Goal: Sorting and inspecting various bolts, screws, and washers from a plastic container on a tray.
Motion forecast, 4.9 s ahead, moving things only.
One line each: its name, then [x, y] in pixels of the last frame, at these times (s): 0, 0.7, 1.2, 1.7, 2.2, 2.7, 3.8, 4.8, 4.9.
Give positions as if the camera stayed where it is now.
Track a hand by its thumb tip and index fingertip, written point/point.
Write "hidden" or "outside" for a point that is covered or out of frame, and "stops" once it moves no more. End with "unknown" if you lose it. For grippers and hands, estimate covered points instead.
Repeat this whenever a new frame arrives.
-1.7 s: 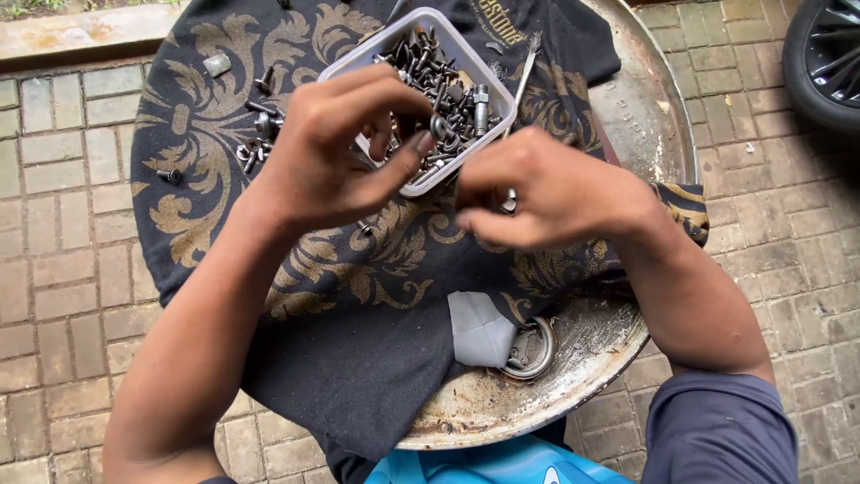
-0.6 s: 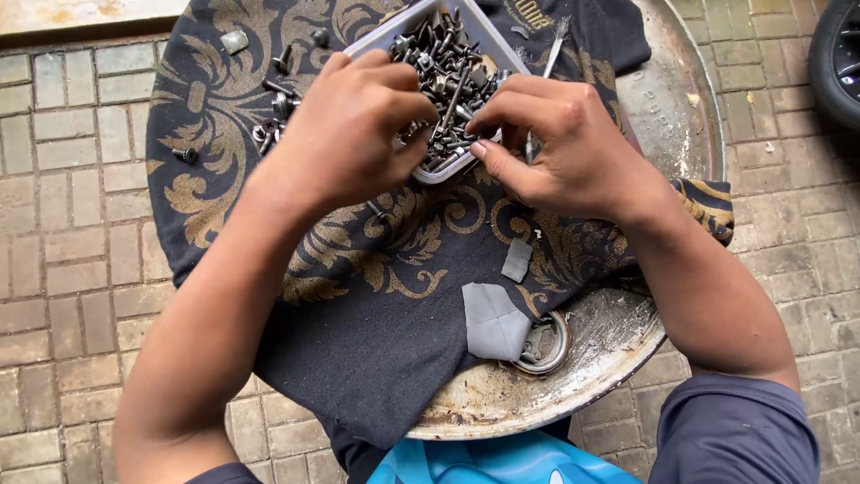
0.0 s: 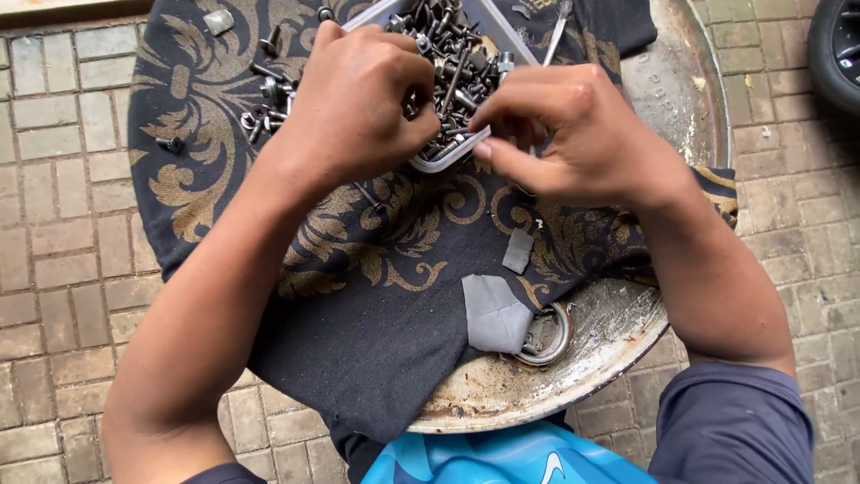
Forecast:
small grey sandpaper piece: [517, 250] [524, 221] [463, 210] [463, 210] [463, 210] [464, 209] [458, 220] [458, 216] [451, 217]
small metal washer: hidden [445, 112] [458, 123] [484, 136] [491, 142] hidden hidden hidden hidden
left hand: [429, 101]/[417, 115] [441, 110]/[428, 116] [446, 120]/[441, 84] [469, 133]/[467, 92] [486, 147]/[488, 143] [430, 212]/[417, 216] [440, 242]/[414, 230] [431, 246]/[417, 255] [430, 246]/[414, 257]
right hand: [476, 143]/[475, 135] [526, 250]/[539, 240] [473, 168]/[478, 164] [482, 143]/[493, 119] [489, 143]/[490, 122] [501, 216]/[513, 219] [467, 217]/[487, 209] [469, 205]/[489, 200] [464, 227]/[484, 221]

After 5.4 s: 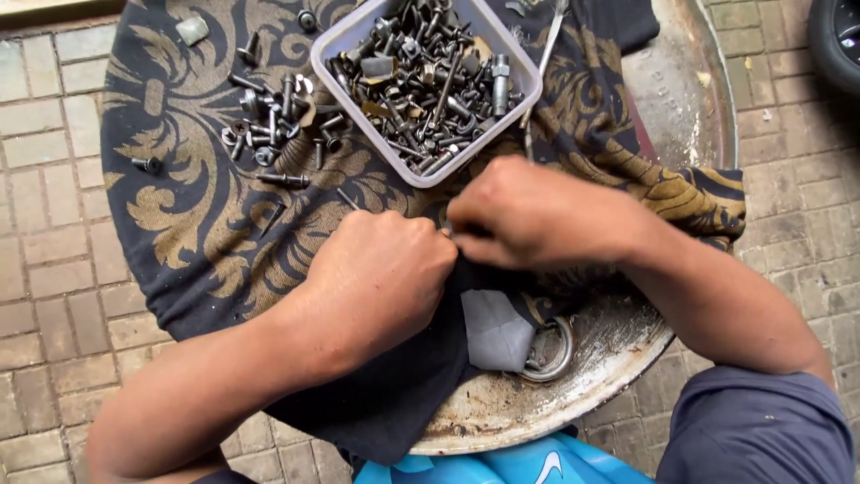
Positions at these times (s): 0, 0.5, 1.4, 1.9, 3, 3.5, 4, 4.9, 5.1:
left hand: [426, 266]/[414, 281] [422, 268]/[414, 280] [431, 271]/[416, 275] [439, 268]/[416, 264] [439, 271]/[415, 267] [437, 272]/[413, 263] [437, 280]/[422, 255] [438, 278]/[416, 262] [438, 277]/[416, 263]
right hand: [453, 241]/[477, 242] [472, 216]/[489, 213] [471, 215]/[494, 209] [462, 229]/[480, 224] [465, 214]/[484, 216] [460, 226]/[474, 226] [464, 214]/[477, 216] [466, 214]/[483, 217] [461, 224]/[477, 228]

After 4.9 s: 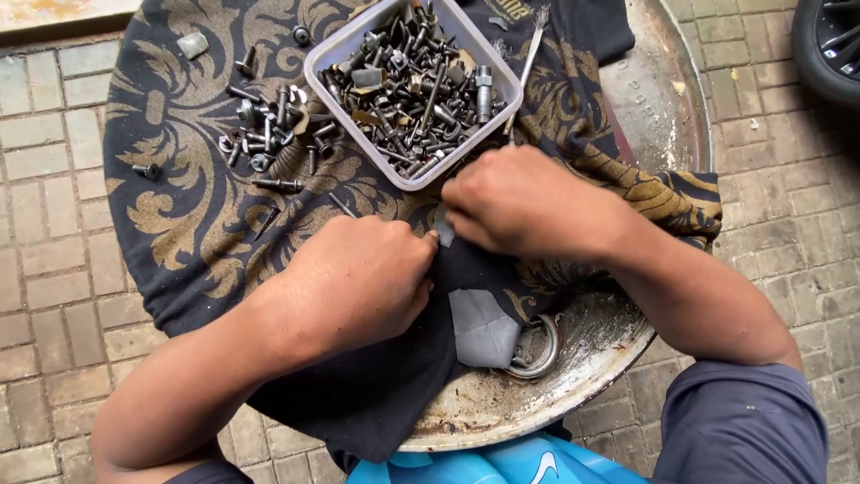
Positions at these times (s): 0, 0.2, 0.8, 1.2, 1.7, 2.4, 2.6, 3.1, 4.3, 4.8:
right hand: [452, 214]/[469, 217] [447, 223]/[464, 228] [450, 228]/[462, 231] [446, 217]/[459, 225] [451, 243]/[459, 237] [450, 232]/[456, 230] [447, 234]/[454, 237] [448, 236]/[463, 238] [450, 227]/[462, 223] [453, 224]/[467, 219]

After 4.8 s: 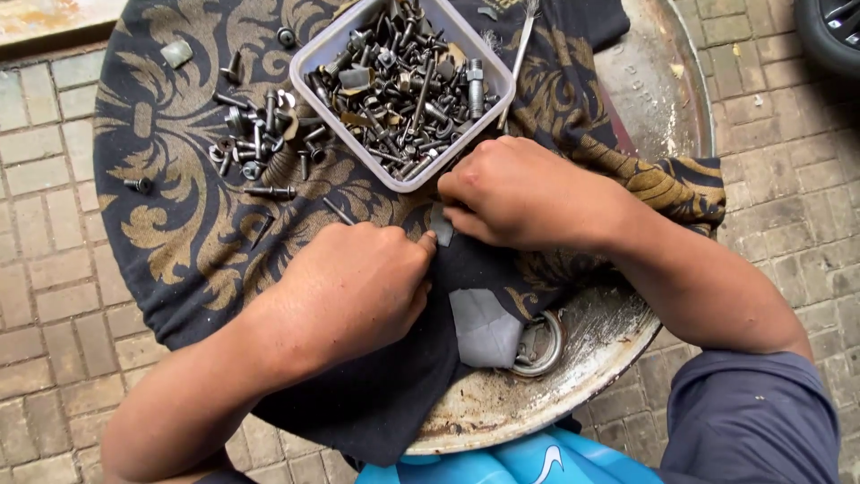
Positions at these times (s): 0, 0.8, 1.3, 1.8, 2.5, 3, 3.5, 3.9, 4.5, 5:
right hand: [448, 227]/[463, 221] [450, 226]/[466, 221] [447, 243]/[461, 236] [445, 231]/[463, 224] [444, 209]/[455, 209] [434, 220]/[445, 223] [437, 219]/[452, 221] [442, 212]/[453, 213] [440, 212]/[457, 207] [436, 213]/[452, 214]

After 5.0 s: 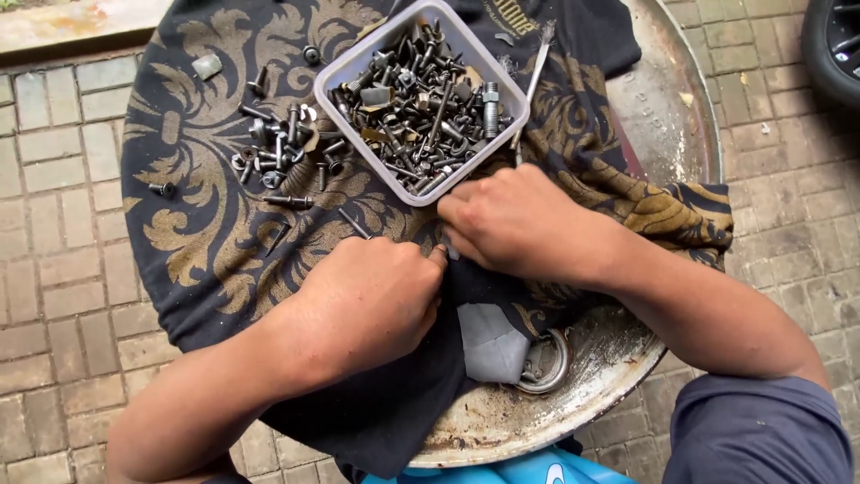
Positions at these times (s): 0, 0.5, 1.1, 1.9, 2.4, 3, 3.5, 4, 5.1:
right hand: [446, 226]/[462, 226] [452, 212]/[470, 208] [447, 243]/[465, 240] [454, 226]/[465, 222] [462, 216]/[471, 216] [456, 216]/[459, 224] [460, 218]/[465, 214] [458, 236]/[467, 241] [453, 241]/[459, 237]

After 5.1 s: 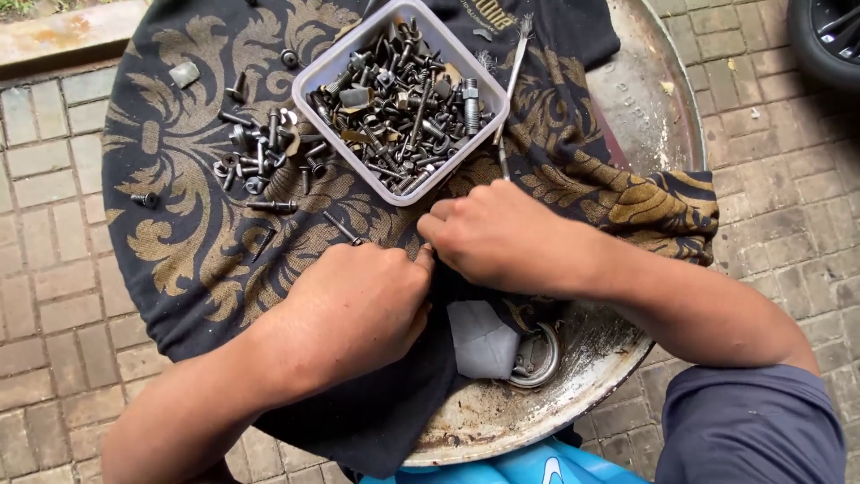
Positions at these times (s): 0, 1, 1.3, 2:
left hand: [432, 295]/[411, 262] [428, 295]/[415, 253] [429, 291]/[416, 254] [446, 275]/[426, 264]
right hand: [440, 240]/[446, 237] [448, 228]/[450, 230] [453, 216]/[458, 211] [477, 127]/[464, 132]

